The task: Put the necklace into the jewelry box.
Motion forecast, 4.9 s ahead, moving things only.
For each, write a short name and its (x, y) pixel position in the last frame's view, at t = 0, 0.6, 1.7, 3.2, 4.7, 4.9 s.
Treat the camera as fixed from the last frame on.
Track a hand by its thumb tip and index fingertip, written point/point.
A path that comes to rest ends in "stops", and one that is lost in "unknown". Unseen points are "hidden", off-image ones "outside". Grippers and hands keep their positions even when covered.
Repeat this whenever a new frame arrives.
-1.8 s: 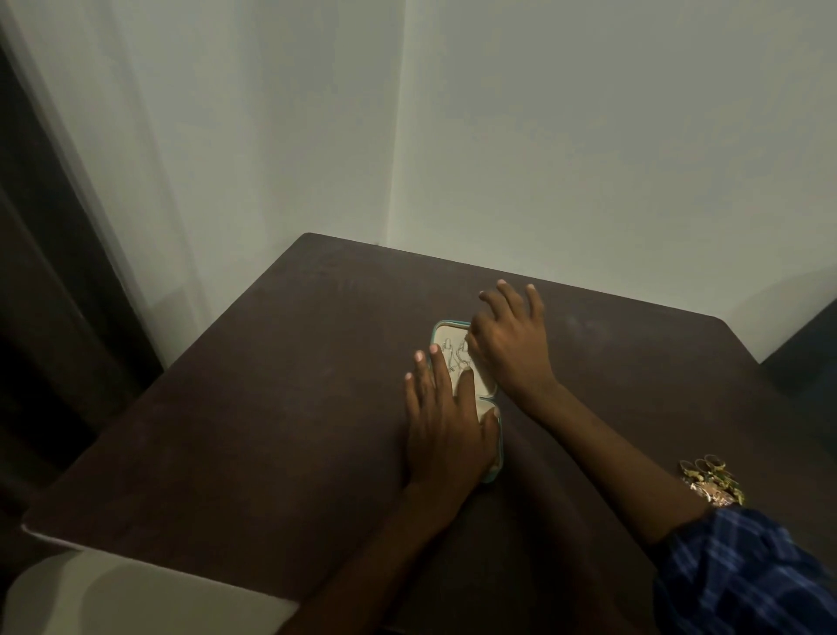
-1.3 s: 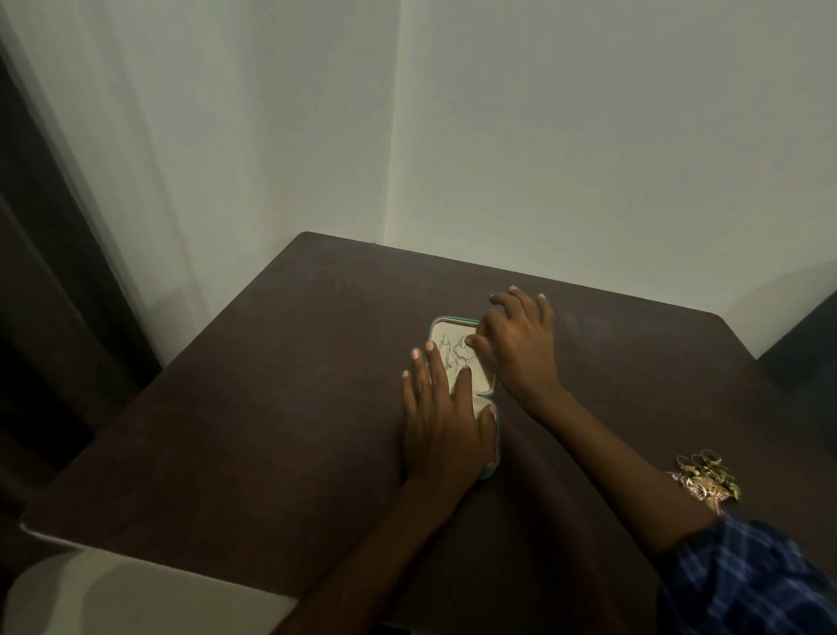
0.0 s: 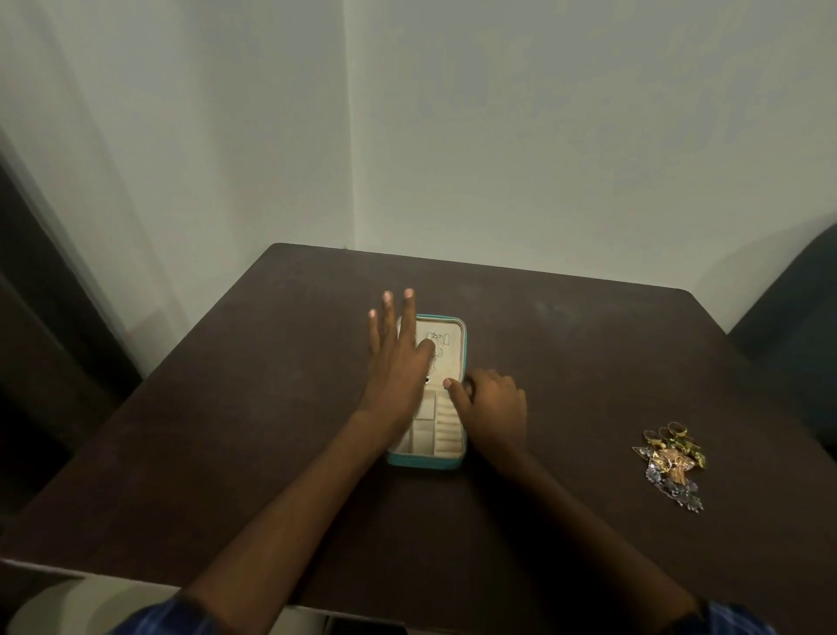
left hand: (418, 359)/(420, 361) (431, 374)/(428, 368) (422, 365)/(429, 367) (435, 385)/(420, 342) (397, 379)/(399, 351) (432, 387)/(433, 360)
right hand: (450, 378)/(466, 392) (453, 377)/(466, 388) (434, 371)/(435, 373) (439, 332)/(443, 336) (466, 398)/(473, 396) (485, 410)/(491, 407)

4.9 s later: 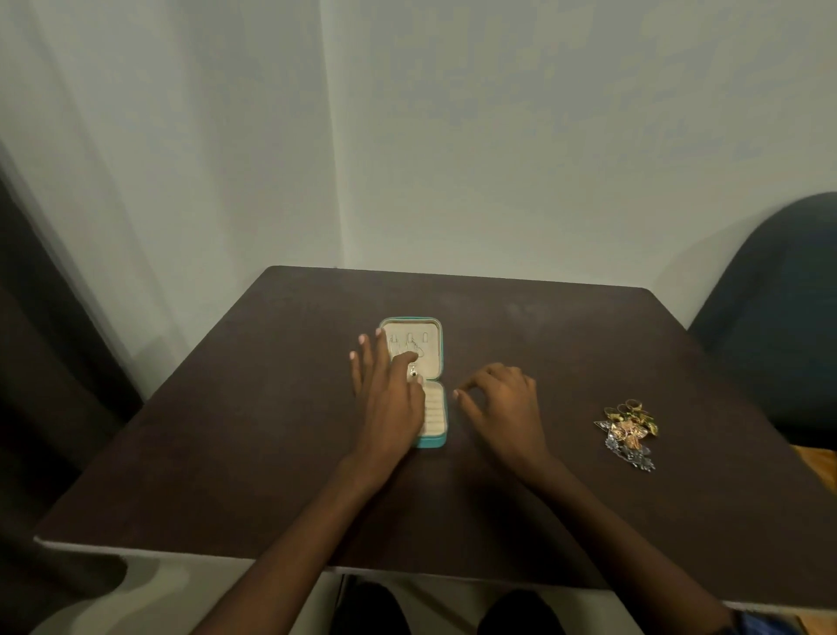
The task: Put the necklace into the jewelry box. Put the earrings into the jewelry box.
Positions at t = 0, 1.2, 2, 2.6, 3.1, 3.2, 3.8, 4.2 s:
rose-gold drop earring: hidden hidden hidden (600, 407) (572, 411) (557, 422) (549, 438) (529, 435)
left hand: (411, 375)/(411, 353) (538, 429)/(542, 410) (442, 429)/(439, 407) (445, 417)/(436, 400) (521, 419)/(520, 392) (552, 428)/(543, 394) (552, 432)/(550, 405) (532, 429)/(528, 405)
right hand: (458, 393)/(464, 390) (631, 428)/(634, 430) (629, 416)/(620, 418) (609, 391)/(600, 391) (585, 397)/(580, 397) (567, 408)/(565, 411) (615, 425)/(604, 421) (625, 415)/(629, 419)

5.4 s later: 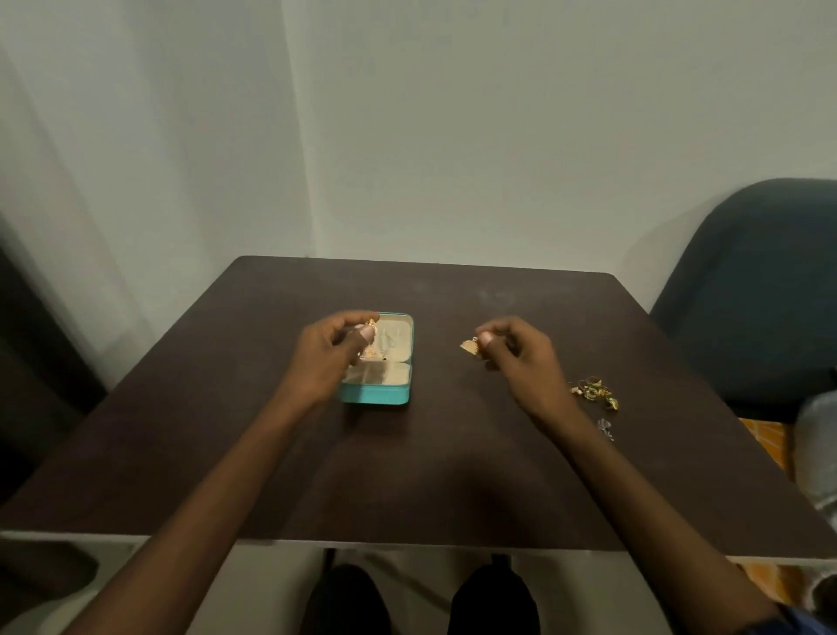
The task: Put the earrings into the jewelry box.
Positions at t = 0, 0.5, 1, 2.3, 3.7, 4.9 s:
rose-gold drop earring: (366, 336) (348, 362) (368, 394) (370, 402) hidden (367, 404)
rose-gold drop earring: (472, 344) (389, 362) (386, 387) (377, 394) hidden (373, 405)
left hand: (369, 328)/(378, 313) (347, 349)/(353, 342) (369, 383)/(369, 373) (363, 386)/(366, 391) (370, 390)/(378, 394) (538, 402)/(537, 400)
right hand: (487, 336)/(479, 336) (384, 365)/(381, 359) (385, 384)/(386, 375) (384, 385)/(376, 382) (378, 400)/(379, 409) (567, 402)/(578, 413)

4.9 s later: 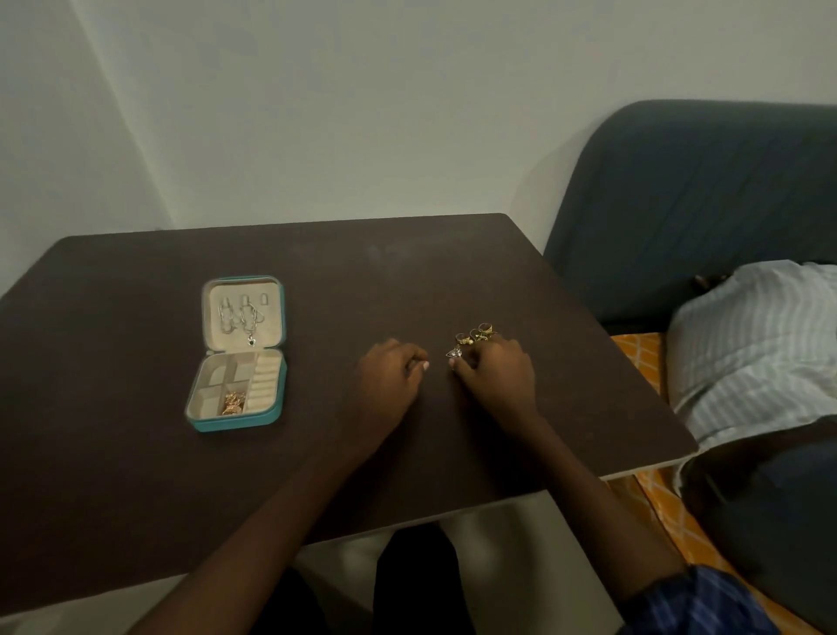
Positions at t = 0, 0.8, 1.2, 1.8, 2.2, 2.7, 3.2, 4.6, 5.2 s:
small silver triangle earring: hidden hidden (444, 349) (421, 358) (400, 360) (389, 363) (376, 360) (199, 389) hidden
small silver triangle earring: (454, 354) (454, 354) (454, 354) (454, 354) (454, 354) (443, 346) (415, 335) (220, 370) (221, 382)
left hand: (423, 363)/(424, 359) (418, 364)/(421, 360) (427, 349)/(436, 339) (418, 346)/(418, 340) (395, 346)/(403, 334) (385, 348)/(392, 340) (374, 345)/(379, 332) (205, 381)/(208, 379) (217, 394)/(218, 395)
right hand: (455, 356)/(467, 365) (453, 351)/(459, 358) (448, 338)/(441, 344) (434, 352)/(422, 346) (466, 336)/(456, 327) (450, 340)/(460, 346) (420, 327)/(412, 322) (228, 359)/(222, 354) (225, 370)/(213, 367)

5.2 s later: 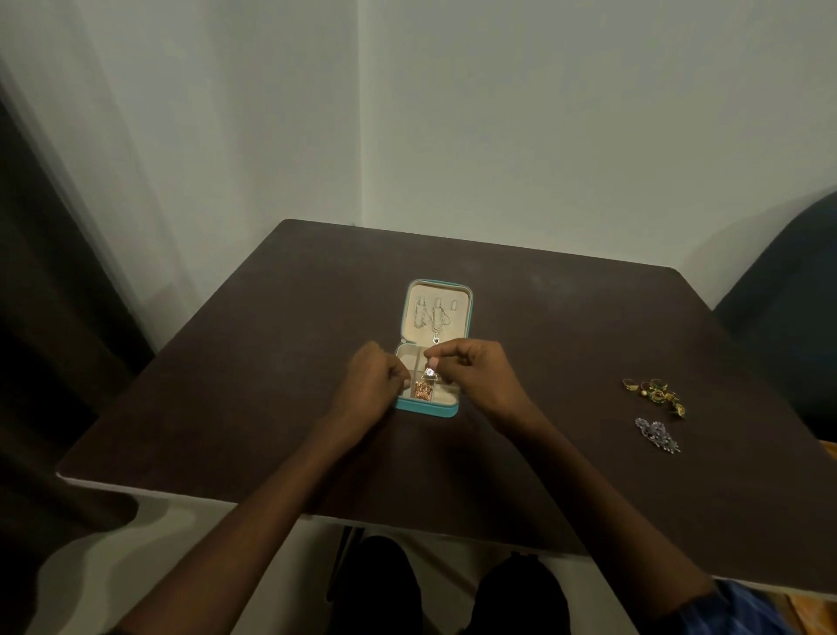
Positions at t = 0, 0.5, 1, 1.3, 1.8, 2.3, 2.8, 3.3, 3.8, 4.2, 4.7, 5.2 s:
small silver triangle earring: (430, 372) (402, 388) stops
long silver dangle earring: (650, 431) (650, 431) (650, 431) (650, 431) (650, 431) (650, 433) (649, 433) (643, 403) (599, 347) (570, 345) (563, 325) (546, 331)
long silver dangle earring: (666, 441) (666, 441) (666, 441) (666, 441) (666, 441) (661, 440) (675, 437) (654, 401) (620, 374) (608, 344) (579, 325) (567, 313)
left hand: (408, 380)/(407, 381) (380, 352)/(384, 365) (383, 351)/(387, 362) (452, 346)/(453, 351) (598, 415)/(602, 409) (654, 430)/(644, 416) (639, 424)/(633, 424) (648, 388)/(644, 382) (600, 321)/(597, 310) (589, 310)/(568, 331) (578, 281)/(555, 320) (573, 287)/(557, 310)
right hand: (433, 363)/(427, 358) (410, 371)/(398, 374) (423, 363)/(416, 356) (508, 382)/(500, 382) (672, 435)/(672, 428) (665, 425)/(657, 420) (682, 418)/(679, 426) (671, 381)/(660, 374) (632, 348)/(623, 356) (613, 319)/(613, 325) (586, 295)/(601, 300) (569, 280)/(561, 263)

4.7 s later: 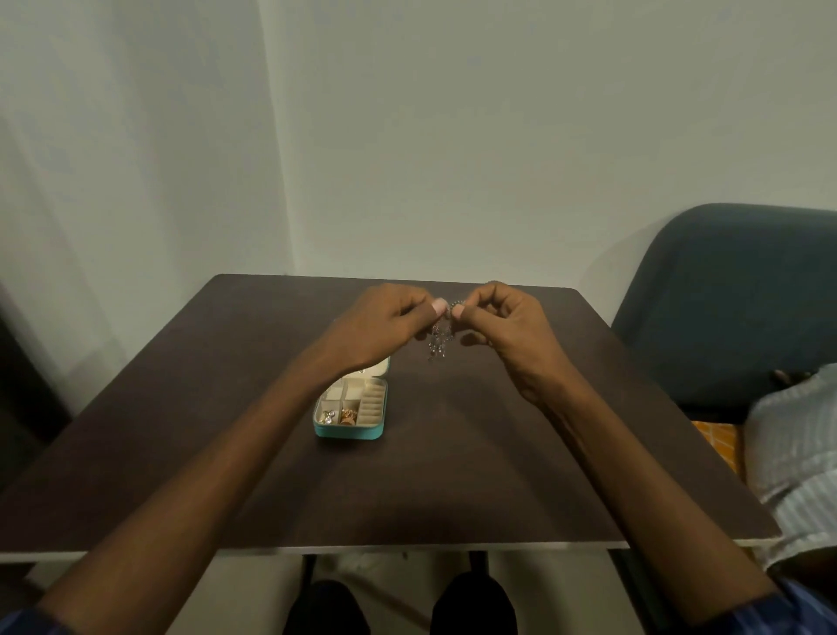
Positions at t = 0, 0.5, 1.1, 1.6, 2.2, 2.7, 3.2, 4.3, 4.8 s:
long silver dangle earring: (434, 335) (415, 340) (415, 303) (404, 273) (406, 275) (403, 273) (393, 313) (386, 342) (389, 331)
long silver dangle earring: (445, 334) (429, 324) (428, 291) (430, 283) (434, 265) (416, 287) (397, 455) (414, 404) (396, 337)
left hand: (444, 299)/(432, 333) (436, 304)/(425, 323) (414, 283)/(417, 273) (410, 234)/(416, 231) (416, 231)/(425, 227) (411, 227)/(413, 226) (396, 280)/(398, 280) (390, 309)/(394, 311) (389, 294)/(395, 300)
right hand: (453, 310)/(462, 312) (433, 299)/(425, 286) (428, 276)/(425, 261) (440, 251)/(433, 246) (435, 230)/(425, 227) (419, 234)/(413, 235) (406, 340)/(403, 339) (416, 386)/(416, 389) (406, 314)/(395, 311)

